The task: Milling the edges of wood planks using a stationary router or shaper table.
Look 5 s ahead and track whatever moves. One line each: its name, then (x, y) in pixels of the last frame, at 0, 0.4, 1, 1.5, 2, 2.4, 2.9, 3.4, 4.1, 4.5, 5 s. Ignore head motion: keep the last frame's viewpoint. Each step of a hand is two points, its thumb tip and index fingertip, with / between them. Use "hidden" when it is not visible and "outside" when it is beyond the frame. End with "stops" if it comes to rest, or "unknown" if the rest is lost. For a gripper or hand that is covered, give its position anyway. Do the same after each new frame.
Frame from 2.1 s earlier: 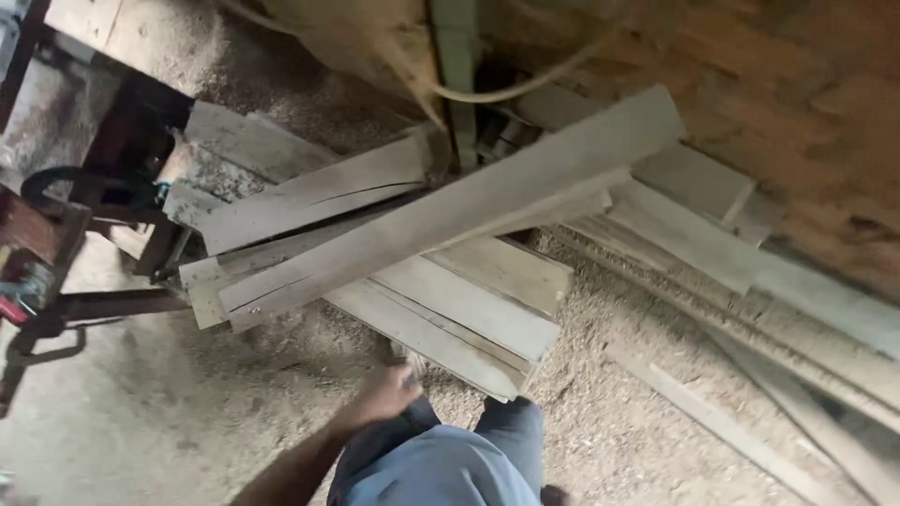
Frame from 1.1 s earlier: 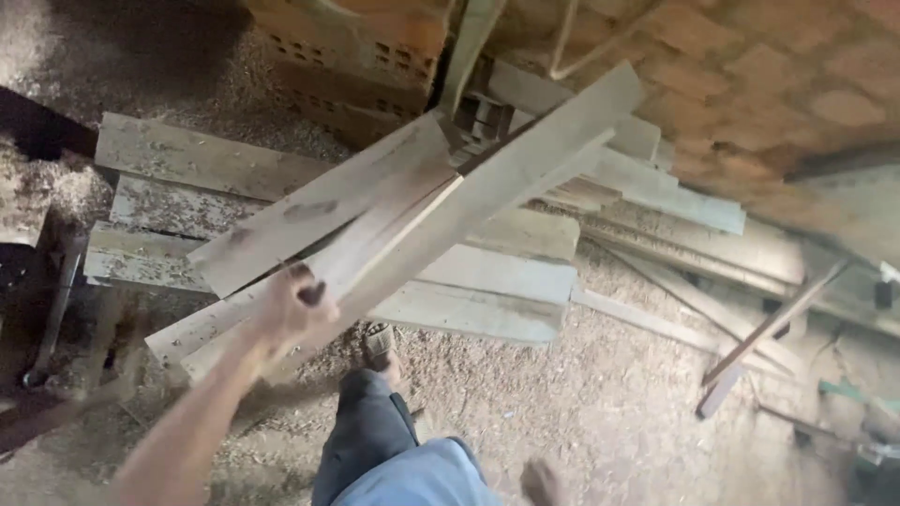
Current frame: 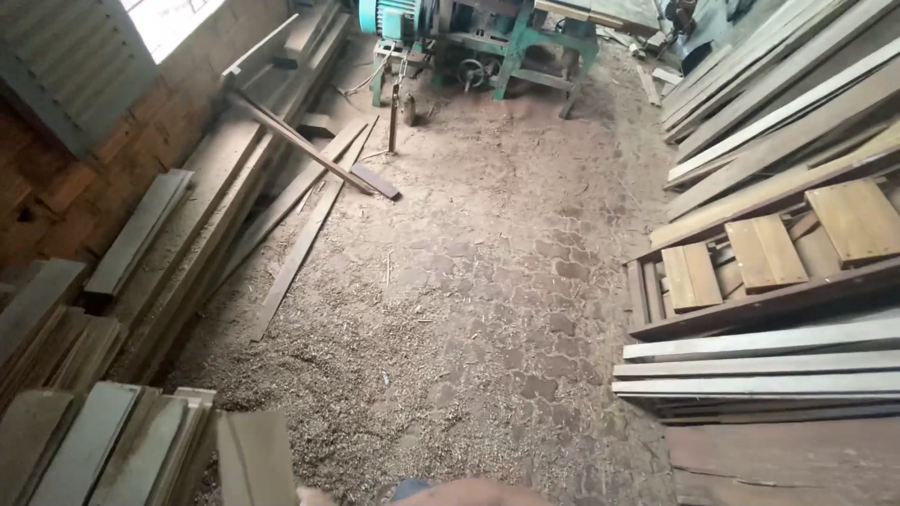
pale plank with a long curved crack: (256, 461) outside outside outside outside outside outside outside outside outside outside
right hand: (263, 503)/(275, 488) outside/(329, 479) outside outside outside outside outside outside outside outside unknown

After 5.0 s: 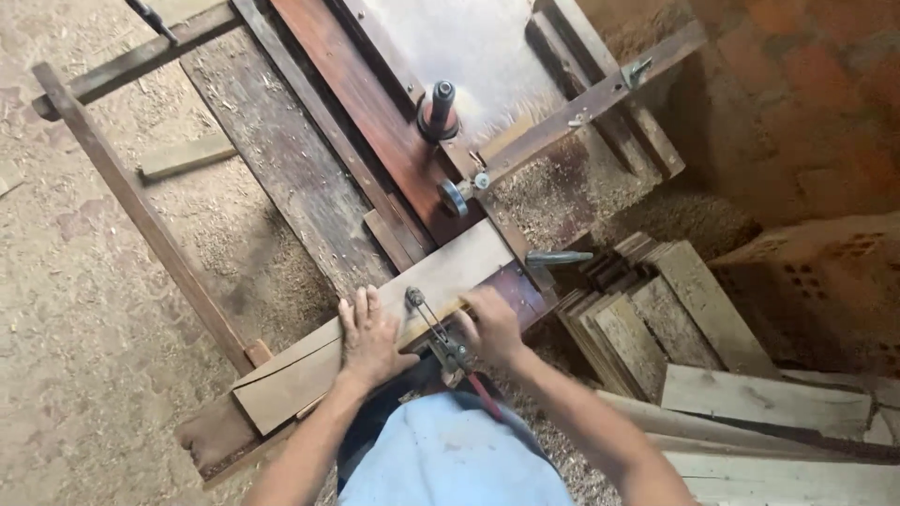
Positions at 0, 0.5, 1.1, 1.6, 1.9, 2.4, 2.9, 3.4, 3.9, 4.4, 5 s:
pale plank with a long curved crack: (380, 323) (329, 246) (297, 187) (291, 184) (292, 188) (292, 181) (295, 181) (292, 181) (286, 179) (264, 168) (265, 172)
reddish wooden sliding jig: (330, 379) (282, 302) (250, 246) (247, 252) (246, 259) (241, 260) (242, 269) (238, 271) (233, 275) (232, 257) (247, 250)
red-handled toggle clamp: (450, 351) (450, 351) (450, 351) (450, 351) (450, 351) (450, 351) (450, 351) (450, 351) (450, 351) (450, 351) (350, 176)
left hand: (414, 346)/(397, 316) (366, 286)/(352, 245) (333, 227)/(316, 197) (328, 224)/(316, 186) (329, 229)/(317, 187) (326, 228)/(313, 187) (326, 228)/(319, 165) (323, 225)/(318, 164) (319, 224)/(311, 170) (318, 192)/(301, 151) (310, 173)/(273, 159)
right hand: (454, 319)/(456, 306) (373, 233)/(371, 187) (337, 173)/(336, 129) (334, 168)/(333, 127) (336, 169)/(335, 129) (335, 168)/(336, 126) (335, 170)/(334, 130) (334, 167)/(333, 128) (330, 162)/(328, 125) (332, 161)/(333, 142) (367, 190)/(366, 199)

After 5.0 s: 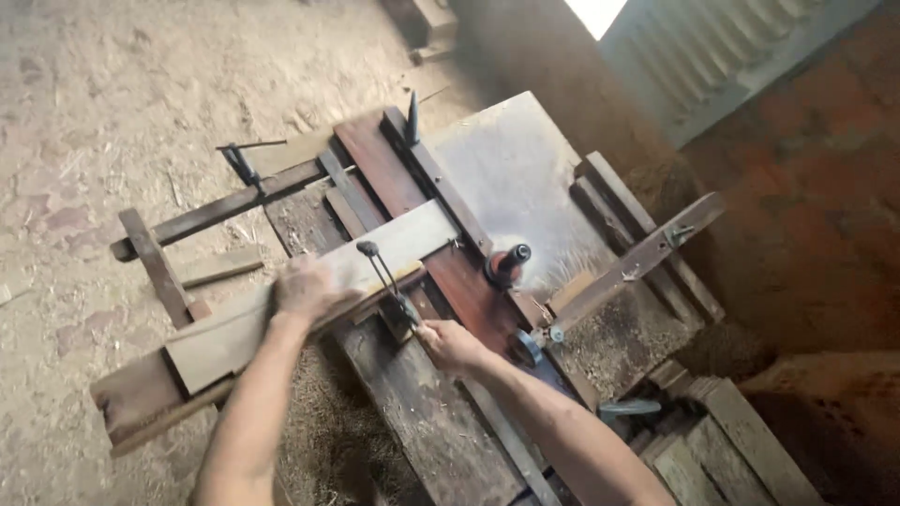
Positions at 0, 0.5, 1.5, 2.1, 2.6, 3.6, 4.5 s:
pale plank with a long curved crack: (316, 292) (343, 407) outside outside outside (580, 468) (561, 419)
reddish wooden sliding jig: (267, 351) (380, 409) outside stops
red-handled toggle clamp: (399, 302) (495, 418) outside stops
left hand: (362, 297)/(326, 278) (317, 412)/(297, 436) outside outside outside (517, 374)/(485, 372) (504, 324)/(462, 323)
right hand: (422, 326)/(416, 331) (528, 479)/(519, 454) outside unknown

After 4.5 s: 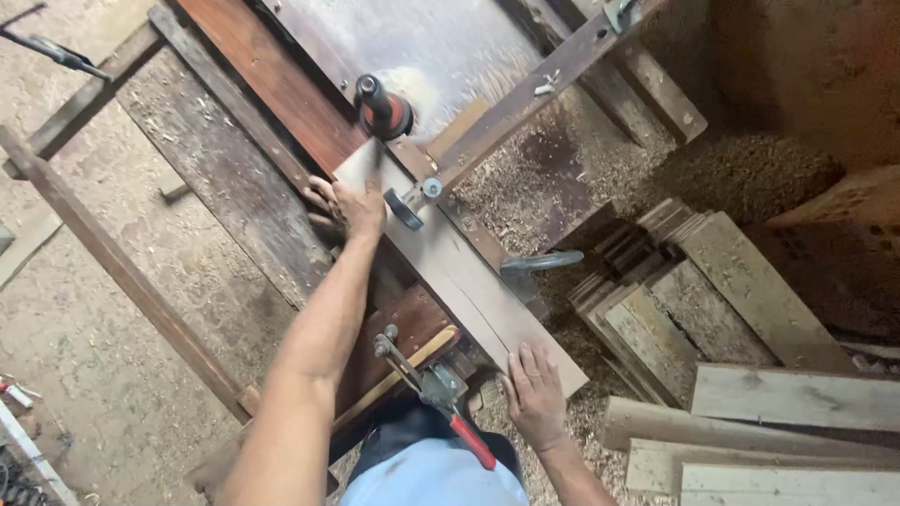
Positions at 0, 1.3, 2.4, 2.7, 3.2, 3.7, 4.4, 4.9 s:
pale plank with a long curved crack: (453, 274) (385, 165) (347, 129) (317, 97) (292, 61) (277, 44) (291, 56) (280, 38)
left hand: (376, 171)/(330, 180) (314, 63)/(286, 84) (359, 121)/(343, 131) (333, 94)/(314, 101) (310, 63)/(291, 68) (329, 76)/(291, 59) (326, 67)/(283, 52) (321, 55)/(279, 42)
right hand: (504, 377)/(514, 349) (423, 286)/(436, 253) (365, 277)/(365, 237) (331, 252)/(329, 210) (316, 225)/(311, 178) (309, 195)/(306, 159) (314, 176)/(301, 134) (305, 164)/(296, 117)

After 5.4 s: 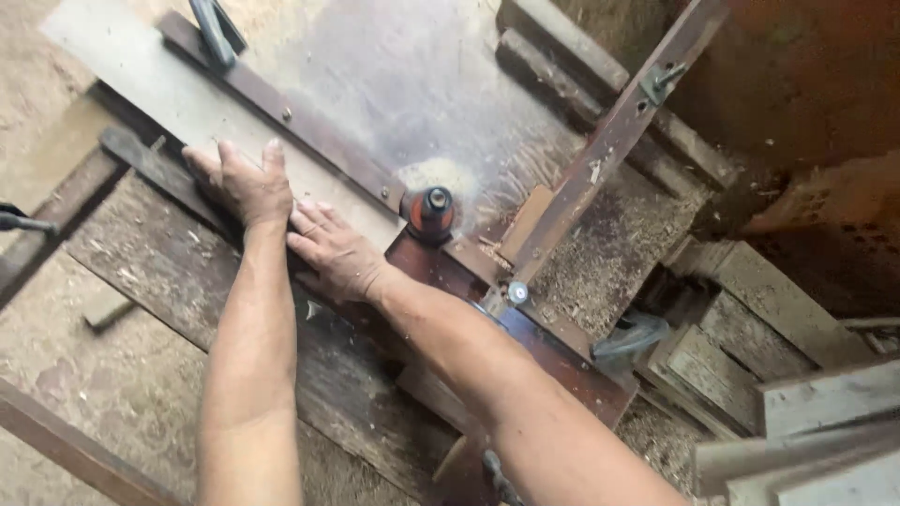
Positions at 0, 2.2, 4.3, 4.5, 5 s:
pale plank with a long curved crack: (225, 126) outside hidden hidden hidden
pale plank with a knot and dark streaks: (832, 398) (832, 398) (880, 426) outside outside
left hand: (282, 141)/(224, 132) outside outside outside outside
right hand: (312, 275)/(290, 230) outside unknown

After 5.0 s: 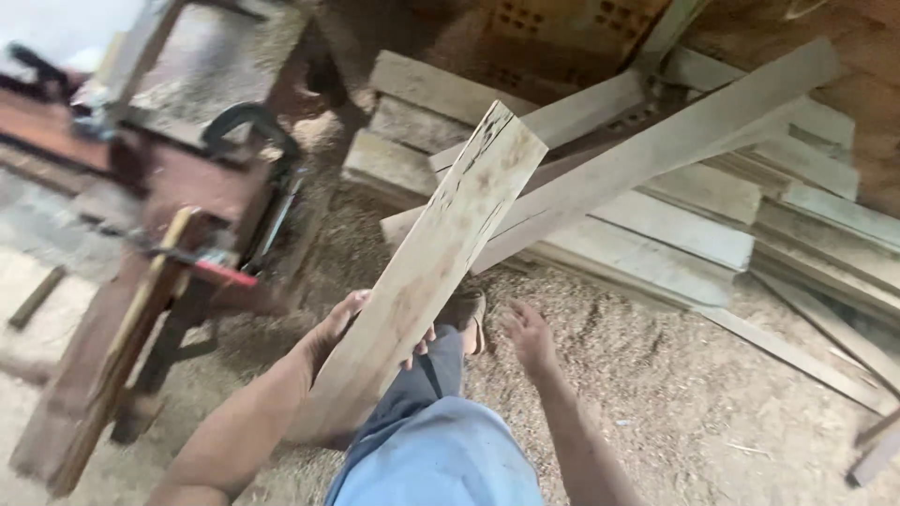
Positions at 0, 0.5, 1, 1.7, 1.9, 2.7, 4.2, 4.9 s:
pale plank with a knot and dark streaks: (415, 274) (52, 260) outside outside outside (53, 309) outside outside
red-handled toggle clamp: (183, 259) (183, 259) (183, 259) (177, 289) (149, 301) (143, 284) (106, 305) (88, 259)
left hand: (372, 289)/(430, 309) (184, 355)/(177, 318) (1, 437)/outside (35, 490)/(1, 479) (69, 449)/(44, 429) (103, 306)/(95, 306) (32, 344)/(30, 344) outside
right hand: (509, 317)/(509, 303) (356, 365)/(352, 344) (189, 337)/(198, 319) (219, 321)/(221, 304) (193, 336)/(207, 317) (183, 313)/(192, 294) (153, 336)/(183, 331) (29, 324)/(34, 288)

